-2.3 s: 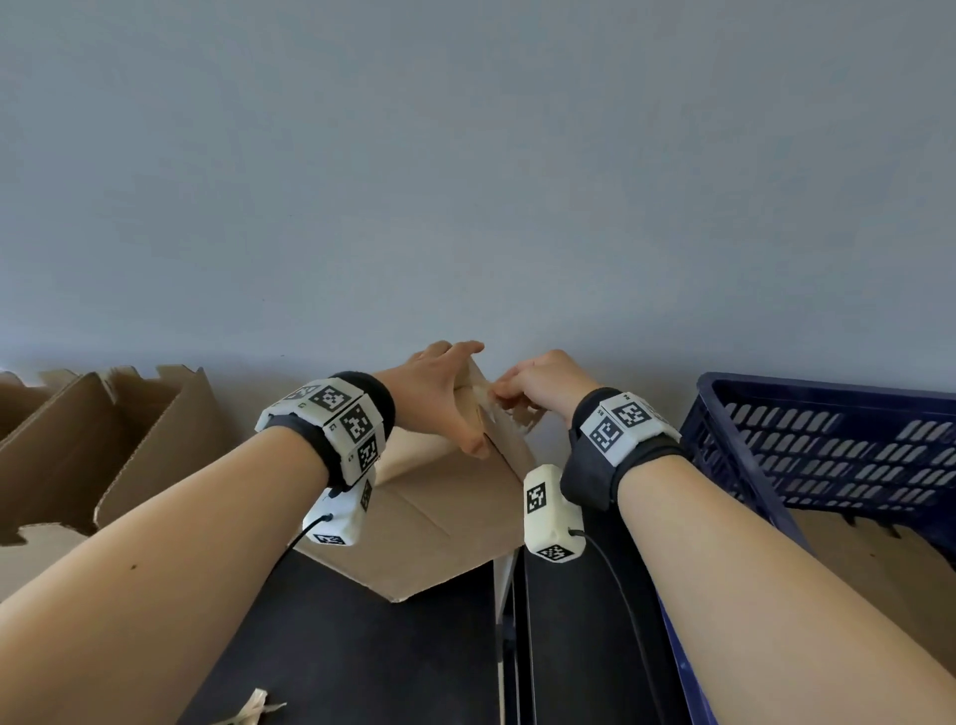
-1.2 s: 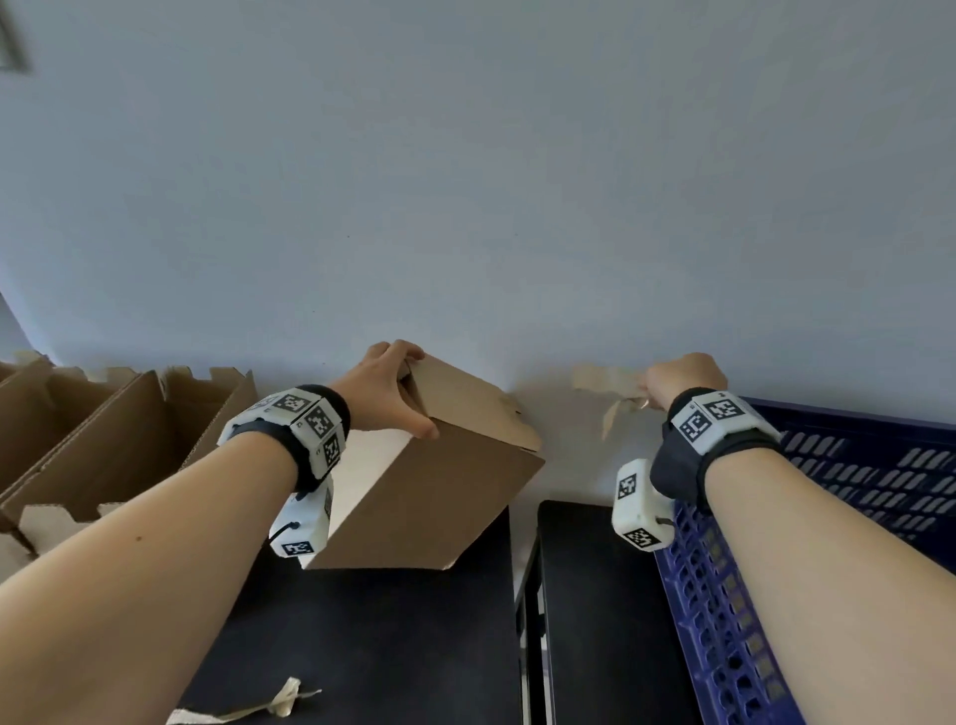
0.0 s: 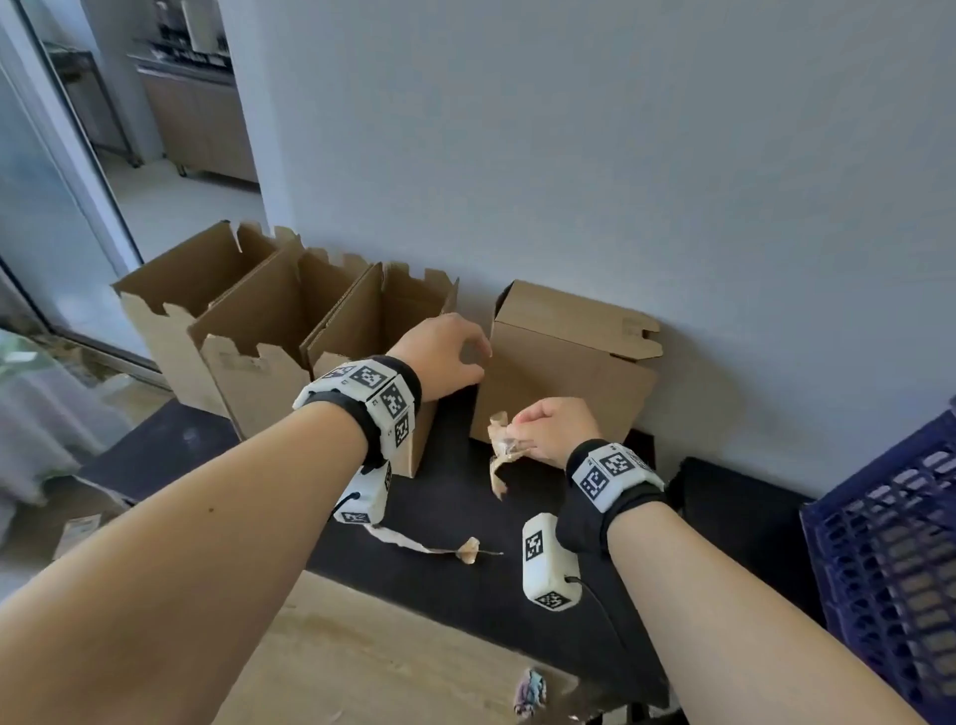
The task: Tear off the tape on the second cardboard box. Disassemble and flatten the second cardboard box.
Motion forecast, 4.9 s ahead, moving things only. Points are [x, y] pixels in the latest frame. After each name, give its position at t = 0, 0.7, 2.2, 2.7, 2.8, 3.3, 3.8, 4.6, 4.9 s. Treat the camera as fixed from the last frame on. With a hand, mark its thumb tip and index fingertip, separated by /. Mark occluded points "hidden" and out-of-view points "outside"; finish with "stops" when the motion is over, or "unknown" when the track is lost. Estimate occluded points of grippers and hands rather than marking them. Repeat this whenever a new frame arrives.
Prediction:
brown cardboard box: [568, 366] [568, 366] [609, 362] [644, 369] [640, 380] [625, 393] [610, 410] [624, 395] [623, 383]
piece of brown packing tape: [502, 448] [483, 456] [450, 525] stops
left hand: [482, 367]/[490, 355] [468, 445]/[473, 441] [528, 303]/[526, 317] [555, 343]/[560, 354] [553, 330]/[557, 334] [604, 284]/[624, 258] [583, 314]/[618, 293] [630, 336]/[633, 334] [603, 297]/[624, 315]
right hand: [501, 433]/[506, 432] [522, 445]/[520, 430] [694, 349]/[696, 346] [737, 385]/[732, 383] [754, 401]/[759, 400] [641, 321]/[684, 345] [724, 378]/[720, 379] [742, 397]/[787, 347] [738, 393]/[768, 375]

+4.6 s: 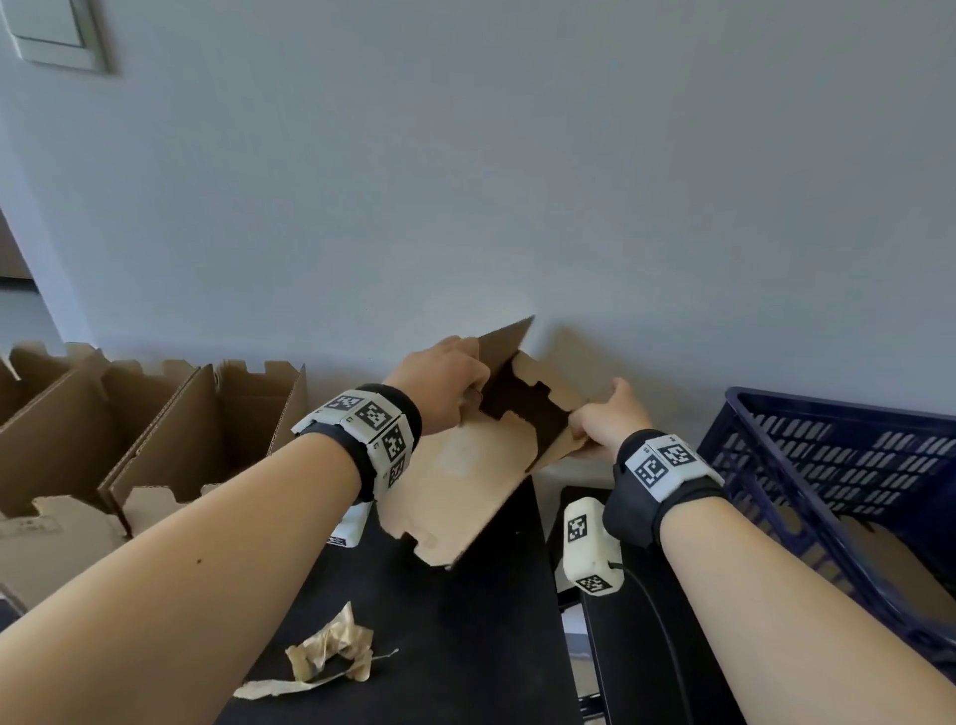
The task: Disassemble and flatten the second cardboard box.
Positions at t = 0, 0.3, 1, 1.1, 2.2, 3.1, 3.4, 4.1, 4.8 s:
brown cardboard box: [478, 453] [471, 444] [506, 454] [507, 451] [492, 444] [528, 381] [519, 370] [524, 347] [554, 450]
left hand: [466, 399]/[464, 400] [435, 367]/[453, 383] [455, 361]/[490, 350] [459, 356]/[495, 345] [424, 331]/[438, 322] [385, 297]/[404, 281] [419, 297]/[435, 281] [532, 339]/[525, 342] [506, 379]/[521, 356]
right hand: [574, 432]/[600, 378] [570, 429]/[593, 405] [566, 461]/[589, 471] [572, 450]/[594, 467] [601, 424]/[584, 424] [613, 368]/[603, 358] [578, 345]/[586, 343] [490, 403]/[532, 333] [593, 446]/[587, 434]

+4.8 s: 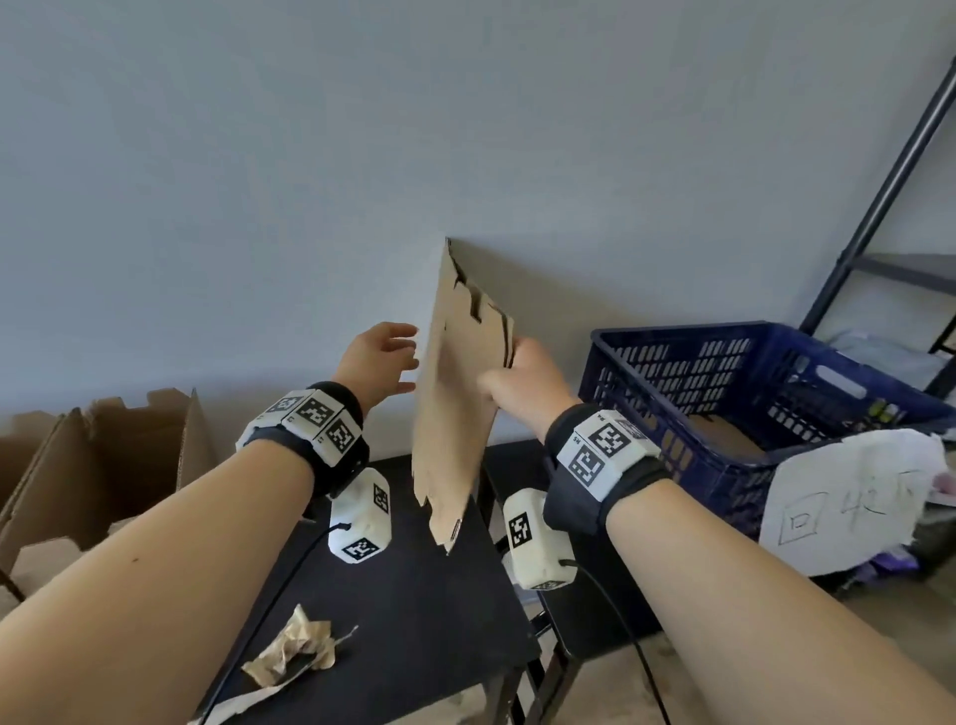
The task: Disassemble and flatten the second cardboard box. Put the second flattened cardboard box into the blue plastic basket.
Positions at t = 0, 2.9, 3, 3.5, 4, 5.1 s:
brown cardboard box: [457, 392] [751, 438] [748, 435] [738, 435] stops
left hand: [406, 351]/[416, 329] [676, 428]/[648, 430] [678, 435]/[656, 441] [677, 446]/[660, 440] [678, 431]/[657, 430] [697, 285]/[665, 263]
right hand: [488, 385]/[481, 374] [770, 432]/[775, 428] [743, 427]/[754, 426] [715, 448]/[706, 456] [704, 426]/[699, 435] [721, 286]/[701, 278]

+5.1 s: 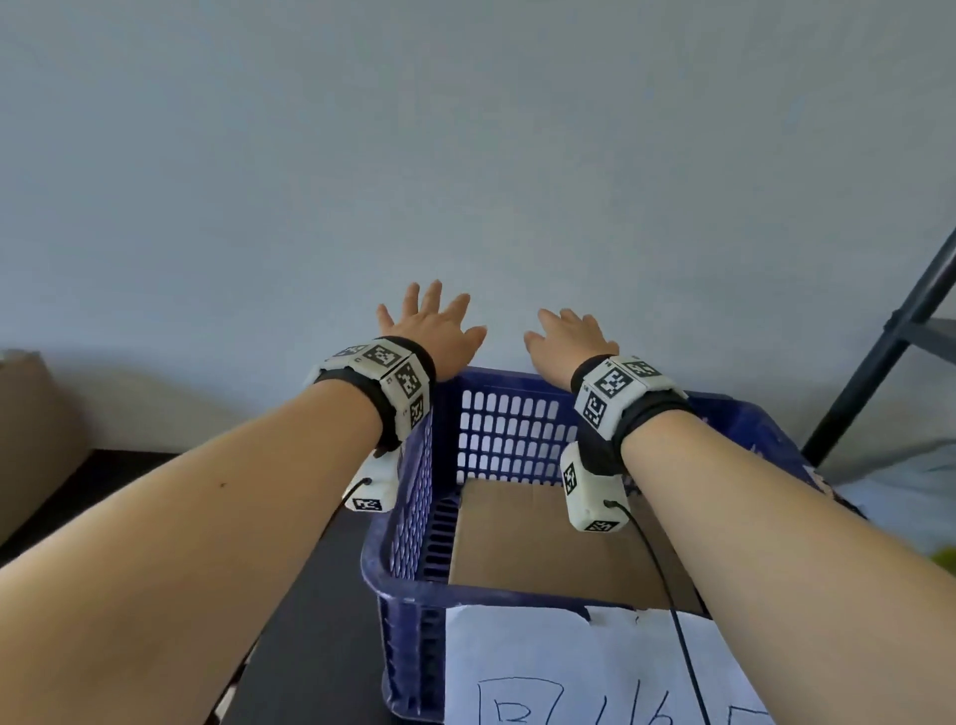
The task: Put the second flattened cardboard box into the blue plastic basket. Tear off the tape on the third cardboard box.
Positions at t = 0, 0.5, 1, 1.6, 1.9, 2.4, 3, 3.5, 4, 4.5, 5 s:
brown cardboard box: [33, 448] [33, 448] [33, 448] [33, 448] outside outside [132, 427] [144, 445] [134, 456] [147, 460] [145, 460]
left hand: [479, 323]/[464, 290] [221, 345]/[221, 314] outside outside outside outside outside outside [41, 378]/[63, 340] [70, 412]/[109, 361] [66, 410]/[107, 360]
right hand: [534, 331]/[538, 317] [273, 321]/[293, 305] outside outside outside outside [78, 377]/[83, 372] [97, 408]/[120, 380] [105, 397]/[112, 377] [100, 383]/[106, 380] [106, 379]/[105, 379]

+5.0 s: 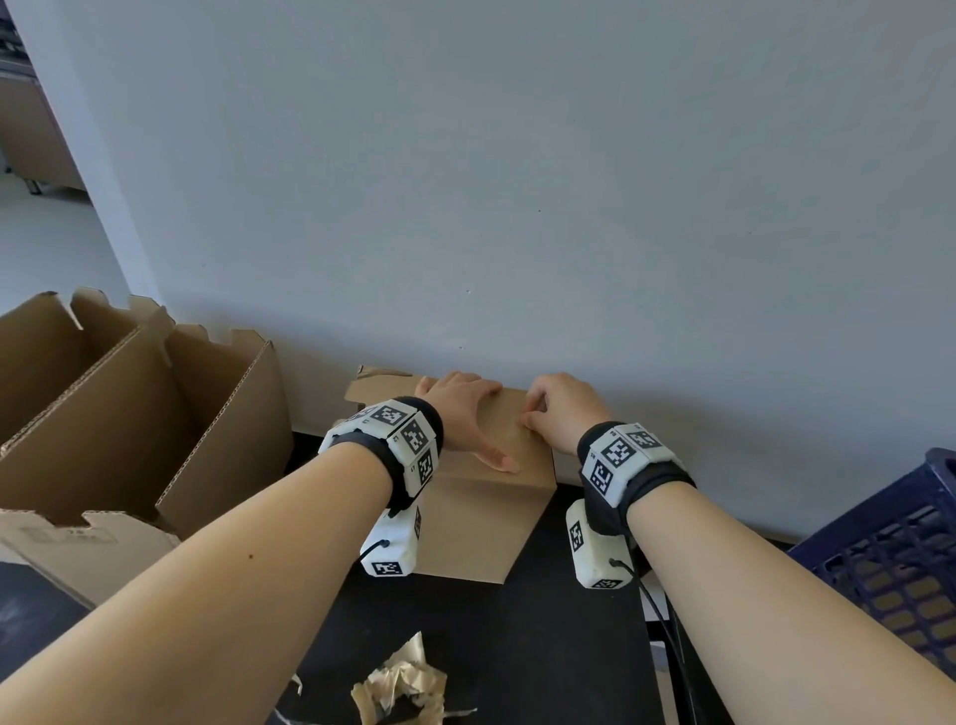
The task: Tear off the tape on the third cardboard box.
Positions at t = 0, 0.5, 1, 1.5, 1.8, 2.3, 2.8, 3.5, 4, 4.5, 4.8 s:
piece of brown packing tape: [527, 426] [527, 426] [527, 426] [527, 426] [527, 426] [527, 426] [538, 431] [554, 439] [561, 440] [568, 444] [586, 442]
right hand: [522, 415]/[523, 417] [538, 400]/[530, 399] [529, 406]/[530, 403] [522, 426]/[514, 426] [524, 415]/[516, 415] [532, 413]/[512, 415] [531, 398]/[517, 400] [520, 421]/[513, 412] [523, 422]/[523, 425] [522, 429]/[522, 422] [543, 413]/[551, 427]

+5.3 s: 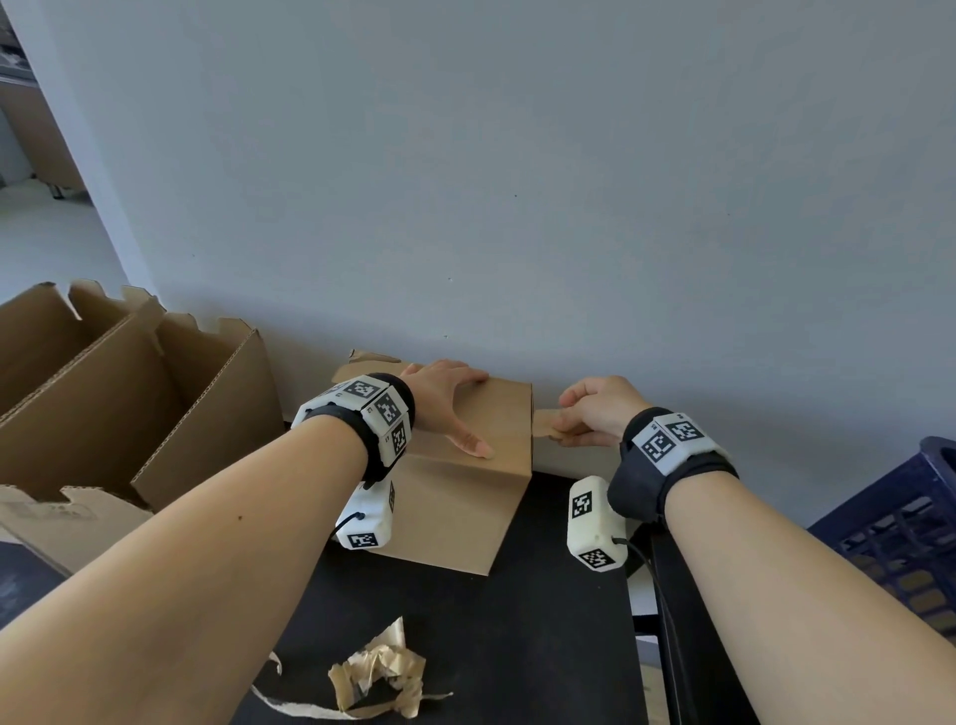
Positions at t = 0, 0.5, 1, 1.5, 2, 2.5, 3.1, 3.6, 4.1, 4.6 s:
brown cardboard box: [441, 468] [442, 467] [447, 473] [442, 464] [461, 440] [457, 472] [491, 482] [511, 486] [520, 497] [516, 490]
piece of brown packing tape: [548, 423] [545, 433] [552, 436] [548, 419] [484, 325] [465, 379] [485, 410] [594, 432] [597, 442] [573, 425]
left hand: [490, 454]/[486, 372] [496, 445]/[502, 366] [538, 458]/[541, 412] [528, 435]/[530, 399] [464, 343]/[481, 305] [458, 433]/[461, 368] [455, 455]/[459, 377] [458, 451]/[458, 374] [567, 508]/[568, 406] [552, 503]/[543, 404]
right hand: [558, 433]/[558, 410] [564, 443]/[538, 424] [556, 451]/[549, 430] [575, 421]/[557, 411] [501, 322]/[496, 306] [480, 377]/[477, 365] [517, 417]/[516, 402] [676, 452]/[665, 440] [577, 396]/[603, 381] [571, 425]/[586, 424]

